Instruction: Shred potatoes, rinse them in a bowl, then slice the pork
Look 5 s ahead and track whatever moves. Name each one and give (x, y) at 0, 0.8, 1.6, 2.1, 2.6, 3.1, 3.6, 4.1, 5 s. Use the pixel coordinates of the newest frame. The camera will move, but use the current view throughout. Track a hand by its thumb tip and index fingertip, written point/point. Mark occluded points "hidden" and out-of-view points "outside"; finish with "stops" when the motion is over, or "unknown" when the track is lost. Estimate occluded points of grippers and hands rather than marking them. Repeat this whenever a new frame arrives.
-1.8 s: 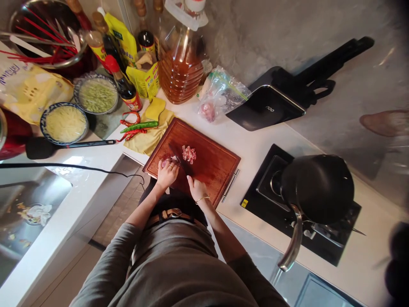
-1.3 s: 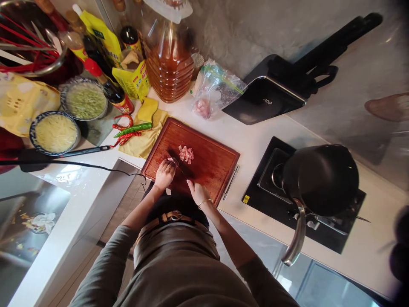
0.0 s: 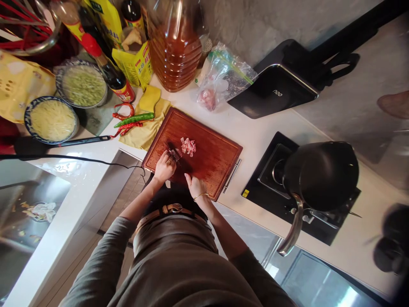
black kitchen knife: (180, 160) (192, 149) (196, 152) (195, 151) (192, 151) (194, 151) (194, 151) (183, 150) (183, 144)
left hand: (175, 162)/(177, 162) (173, 151)/(178, 149) (173, 152)/(173, 152) (174, 154)/(173, 153) (172, 153)/(171, 153) (173, 150)/(172, 150) (176, 146)/(175, 145) (169, 144)/(168, 144) (170, 144)/(171, 146)
right hand: (185, 174)/(189, 180) (200, 167)/(191, 178) (202, 172)/(194, 182) (201, 170)/(195, 182) (198, 169)/(192, 181) (200, 169)/(194, 181) (201, 170)/(194, 181) (190, 168)/(188, 176) (188, 160)/(187, 169)

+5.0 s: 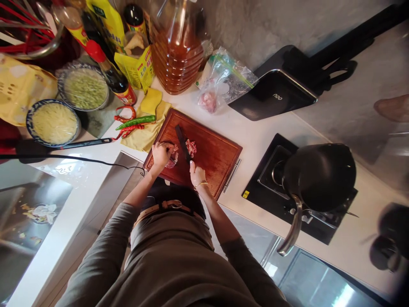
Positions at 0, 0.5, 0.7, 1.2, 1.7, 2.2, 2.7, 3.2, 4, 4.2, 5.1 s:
black kitchen knife: (184, 146) (181, 154) (180, 152) (186, 147) (198, 162) (186, 165) (187, 154) (177, 162) (175, 164) stops
left hand: (171, 146)/(172, 148) (169, 147)/(170, 150) (170, 147)/(170, 149) (170, 149)/(169, 148) (176, 138)/(180, 138) (176, 166)/(180, 160) (175, 167)/(178, 158) (174, 166)/(165, 155) (161, 163)/(159, 159) (164, 161)/(163, 158) (165, 161)/(165, 159)
right hand: (190, 161)/(188, 170) (188, 167)/(191, 173) (186, 164)/(191, 171) (195, 161)/(191, 173) (206, 177)/(201, 184) (197, 174)/(200, 176) (196, 168)/(195, 176) (186, 175)/(189, 180) (185, 178)/(187, 182) (185, 181)/(189, 185) (185, 182)/(189, 186)

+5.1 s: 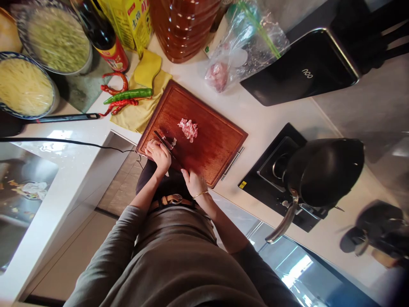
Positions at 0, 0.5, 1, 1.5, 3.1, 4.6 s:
black kitchen knife: (171, 152) (171, 153) (171, 153) (163, 144) hidden (191, 163)

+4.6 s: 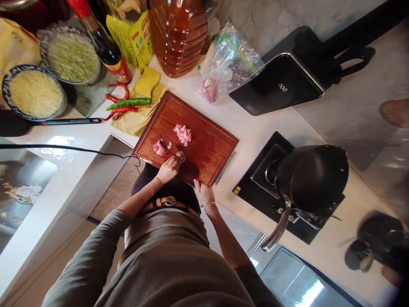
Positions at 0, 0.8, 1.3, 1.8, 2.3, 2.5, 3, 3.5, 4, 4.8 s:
black kitchen knife: (185, 166) (200, 178) (182, 168) (188, 173) (211, 174) (207, 173) (204, 172) (203, 171) (203, 168) (191, 168)
left hand: (177, 165)/(182, 161) (174, 168)/(181, 163) (175, 166)/(179, 163) (177, 166)/(180, 165) (179, 156)/(183, 153) (182, 155)/(183, 155) (180, 157)/(180, 157) (182, 161)/(183, 160) (185, 152)/(181, 158) (176, 163)/(180, 159)
right hand: (194, 181)/(196, 185) (211, 196)/(210, 201) (192, 183)/(196, 189) (197, 188)/(200, 193) (219, 194)/(213, 205) (216, 193)/(210, 203) (212, 191)/(208, 202) (211, 190)/(206, 200) (211, 187)/(206, 198) (200, 182)/(201, 188)

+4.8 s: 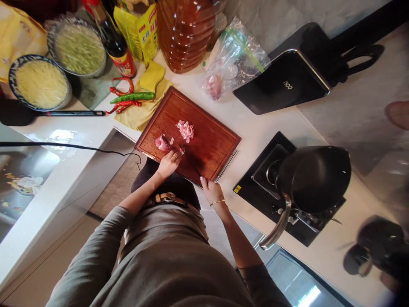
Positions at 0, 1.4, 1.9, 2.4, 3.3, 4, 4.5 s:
black kitchen knife: (192, 165) (188, 162) (189, 166) (215, 163) (193, 158) (206, 146) hidden
chunk of raw pork: (162, 142) (162, 142) (162, 142) (162, 142) (161, 142) (170, 131) (169, 134)
left hand: (178, 159)/(182, 155) (173, 164)/(181, 159) (175, 162)/(181, 159) (181, 149)/(184, 148) (157, 133)/(161, 130) (172, 141)/(174, 140) (175, 140)/(175, 137)
right hand: (201, 178)/(201, 184) (197, 176)/(200, 183) (199, 181)/(203, 189) (223, 183)/(218, 191) (206, 166)/(211, 169) (217, 161)/(214, 174) unknown

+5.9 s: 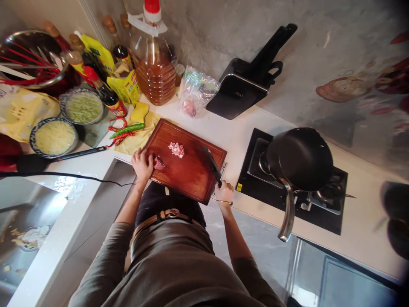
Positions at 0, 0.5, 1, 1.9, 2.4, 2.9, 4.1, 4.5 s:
black kitchen knife: (213, 166) (178, 164) (182, 168) (161, 166) (164, 171) (165, 172) (166, 172) (163, 169)
left hand: (151, 156)/(148, 150) (162, 149)/(161, 143) (174, 141)/(174, 139) (152, 161)/(153, 161) (153, 162)/(154, 161) (156, 163)/(155, 161) (159, 169)/(160, 168) (158, 170)/(160, 168)
right hand: (218, 183)/(218, 183) (184, 179)/(188, 180) (189, 184)/(193, 185) (171, 181)/(176, 187) (174, 184)/(178, 190) stops

